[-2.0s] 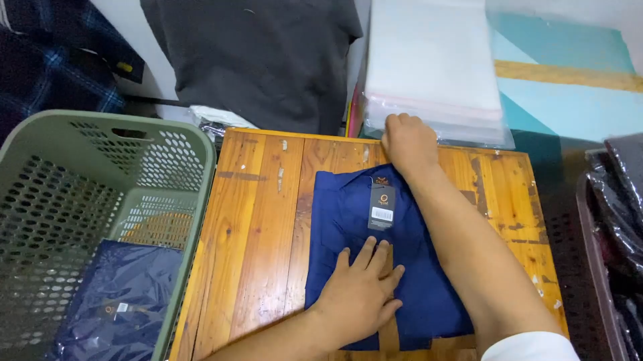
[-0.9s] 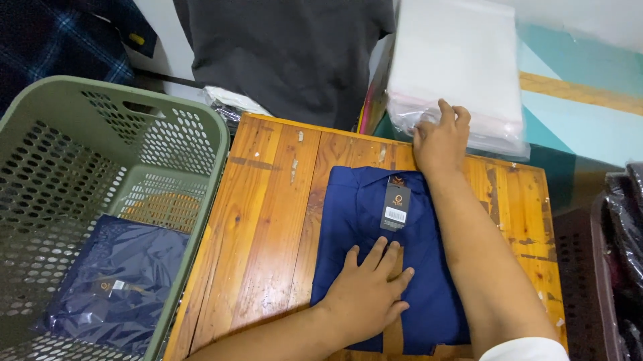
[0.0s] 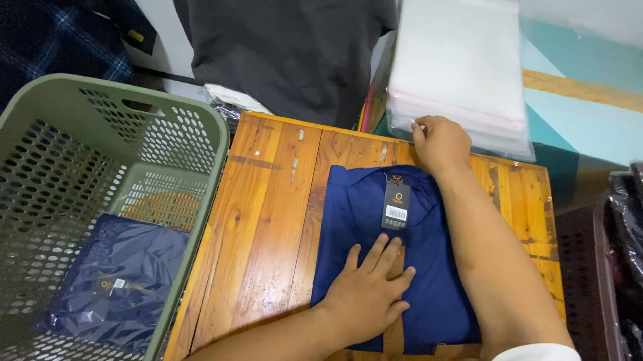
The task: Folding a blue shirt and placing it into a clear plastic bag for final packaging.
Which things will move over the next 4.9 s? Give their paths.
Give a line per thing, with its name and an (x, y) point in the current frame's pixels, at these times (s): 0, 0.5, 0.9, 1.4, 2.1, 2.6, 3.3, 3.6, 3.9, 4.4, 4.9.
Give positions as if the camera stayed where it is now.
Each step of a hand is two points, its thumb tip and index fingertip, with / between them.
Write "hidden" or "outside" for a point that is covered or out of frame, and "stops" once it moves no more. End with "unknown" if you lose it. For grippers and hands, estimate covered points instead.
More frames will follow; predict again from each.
clear plastic bag: (458, 78) (464, 122) (472, 187) (451, 303) (372, 304) (395, 281) (402, 275) (405, 276) (407, 270) (404, 265) (407, 238)
clear plastic bag: hidden hidden (505, 130) (536, 181) (439, 175) (596, 94) (473, 74) (482, 78) (486, 69) (584, 102) (584, 102)
left hand: (407, 305)/(412, 269) (410, 308)/(413, 274) (382, 284)/(373, 288) (365, 246)/(349, 204) (323, 228)/(338, 221) (335, 224)/(340, 234) (332, 229)/(342, 229) (331, 229)/(341, 228) (332, 231)/(342, 232) (322, 202)/(331, 224) (335, 203)/(316, 190)
right hand: (416, 125)/(416, 125) (397, 173)/(408, 175) (399, 243)/(404, 247) outside (504, 209)/(503, 196) (606, 127)/(606, 124) (503, 122)/(516, 132) (479, 140)/(497, 136) (481, 135)/(487, 113) (488, 215)/(508, 203) (464, 273)/(483, 243)

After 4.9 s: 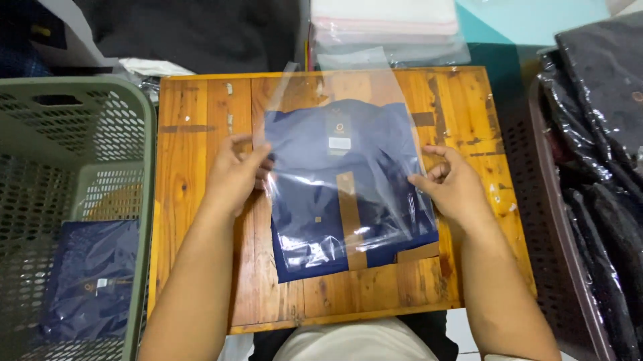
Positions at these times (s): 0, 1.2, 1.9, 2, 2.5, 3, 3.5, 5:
navy blue shirt with tan placket: (347, 189) (347, 189) (347, 189) (347, 189) (347, 189) (347, 189) (350, 193) (381, 222)
clear plastic bag: (347, 160) (351, 133) (349, 116) (350, 115) (339, 97) (328, 55) (332, 69) (336, 116)
left hand: (268, 143)/(252, 138) (295, 185)/(280, 145) (289, 166)/(287, 151) (289, 171)/(287, 152) (287, 173)/(280, 139) (271, 112)/(265, 103) (288, 132)/(258, 106) (283, 187)/(260, 167)
right hand: (413, 183)/(427, 151) (430, 153)/(431, 140) (425, 153)/(429, 135) (428, 154)/(432, 135) (413, 150)/(417, 130) (385, 94)/(413, 38) (385, 124)/(401, 124) (353, 142)/(366, 117)

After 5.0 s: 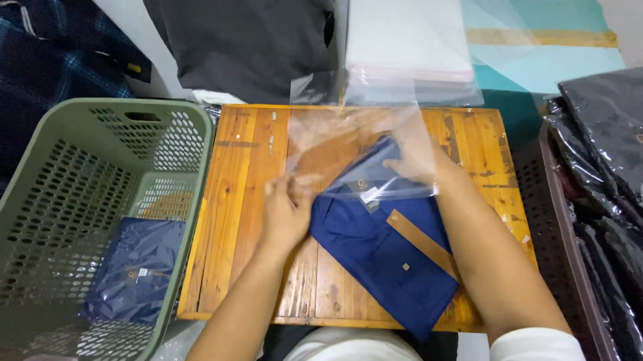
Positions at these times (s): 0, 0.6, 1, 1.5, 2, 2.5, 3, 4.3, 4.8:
navy blue shirt with tan placket: (392, 231) (398, 233) (393, 230) (392, 227) (403, 228) (405, 226) (402, 226) (385, 229) (388, 238)
clear plastic bag: (360, 138) (370, 143) (364, 140) (368, 146) (371, 143) (367, 146) (361, 143) (400, 135) (407, 140)
left hand: (309, 193)/(292, 175) (332, 230)/(309, 197) (307, 204)/(299, 179) (320, 217)/(313, 175) (312, 212)/(320, 183) (310, 218)/(311, 189) (315, 191)/(303, 169) (334, 222)/(321, 177) (341, 214)/(330, 184)
right hand: (373, 163)/(386, 143) (376, 155)/(397, 148) (374, 204)/(387, 166) (399, 266)/(407, 224) (456, 256)/(479, 247) (459, 256)/(491, 240) (415, 237)/(420, 216) (394, 178)/(397, 166) (346, 248)/(353, 200)

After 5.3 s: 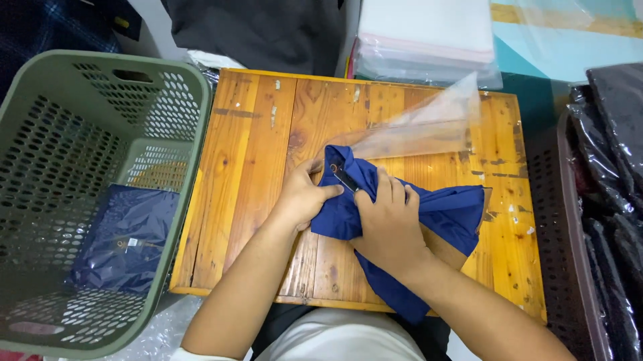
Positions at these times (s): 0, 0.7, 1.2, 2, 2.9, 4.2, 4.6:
navy blue shirt with tan placket: (397, 226) (402, 219) (396, 223) (408, 211) (450, 229) (421, 216) (413, 220)
clear plastic bag: (412, 128) (405, 126) (400, 118) (397, 115) (426, 111) (432, 98) (431, 105)
left hand: (345, 188)/(325, 165) (347, 179)/(321, 152) (362, 205)/(326, 157) (322, 160)/(319, 158) (364, 153)/(373, 146) (412, 189)/(415, 186) (405, 186)/(408, 183)
right hand: (352, 223)/(362, 201) (370, 214)/(371, 195) (326, 258)/(361, 198) (398, 180)/(395, 165) (457, 190)/(468, 160) (429, 173)/(432, 144) (406, 177)/(427, 136)

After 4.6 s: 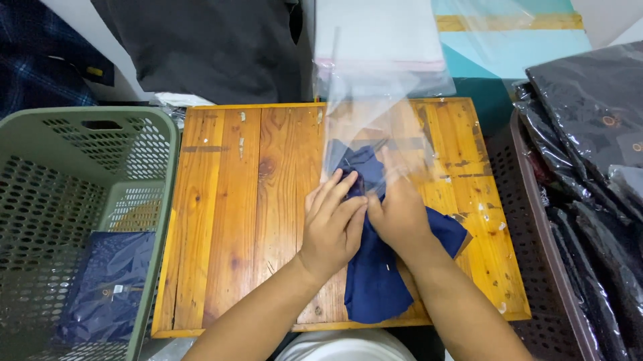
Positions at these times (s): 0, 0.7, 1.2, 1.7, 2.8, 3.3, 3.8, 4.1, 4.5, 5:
navy blue shirt with tan placket: (382, 233) (377, 235) (377, 233) (377, 233) (358, 228) (362, 228) (363, 225) (363, 226) (362, 207) (356, 192)
clear plastic bag: (374, 125) (344, 136) (336, 146) (323, 136) (315, 124) (333, 130) (333, 141) (333, 137) (340, 132) (339, 128)
left hand: (362, 204)/(366, 200) (307, 174)/(297, 151) (259, 157)/(265, 162) (359, 209)/(342, 167) (379, 182)/(380, 168) (373, 180)/(377, 167) (346, 202)/(373, 174) (372, 173)/(376, 165) (353, 180)/(369, 177) (364, 204)/(381, 198)
right hand: (370, 192)/(383, 151) (363, 194)/(354, 159) (372, 198)/(376, 160) (369, 195)/(380, 153) (331, 165)/(354, 151) (331, 178)/(354, 152) (344, 200)/(365, 164) (361, 192)/(360, 181) (366, 186)/(371, 190) (354, 152)/(362, 137)

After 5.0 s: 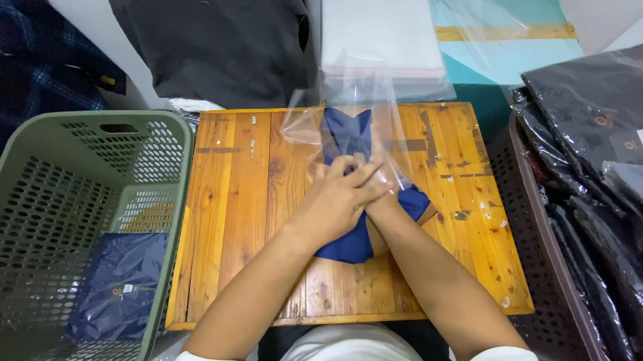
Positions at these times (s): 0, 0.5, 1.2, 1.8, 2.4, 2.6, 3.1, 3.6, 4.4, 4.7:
navy blue shirt with tan placket: (362, 189) (358, 182) (360, 175) (358, 171) (360, 174) (359, 176) (355, 177) (345, 171) (341, 189) (341, 192)
clear plastic bag: (347, 125) (349, 129) (353, 118) (348, 120) (351, 125) (350, 124) (350, 135) (346, 130) (338, 135) (339, 132)
left hand: (370, 197)/(386, 191) (336, 186)/(305, 151) (330, 176)/(307, 163) (313, 171)/(313, 146) (319, 179)/(321, 152) (323, 187)/(310, 149) (313, 154)/(310, 159) (300, 154)/(289, 141) (302, 158)/(292, 153) (293, 148)/(295, 157)
right hand: (359, 150)/(367, 136) (358, 143)/(373, 115) (348, 170)/(378, 142) (313, 182)/(305, 153) (312, 179)/(299, 155) (304, 179)/(305, 152) (407, 134)/(422, 134) (402, 140)/(389, 131) (389, 160)/(374, 139) (388, 149)/(380, 143)

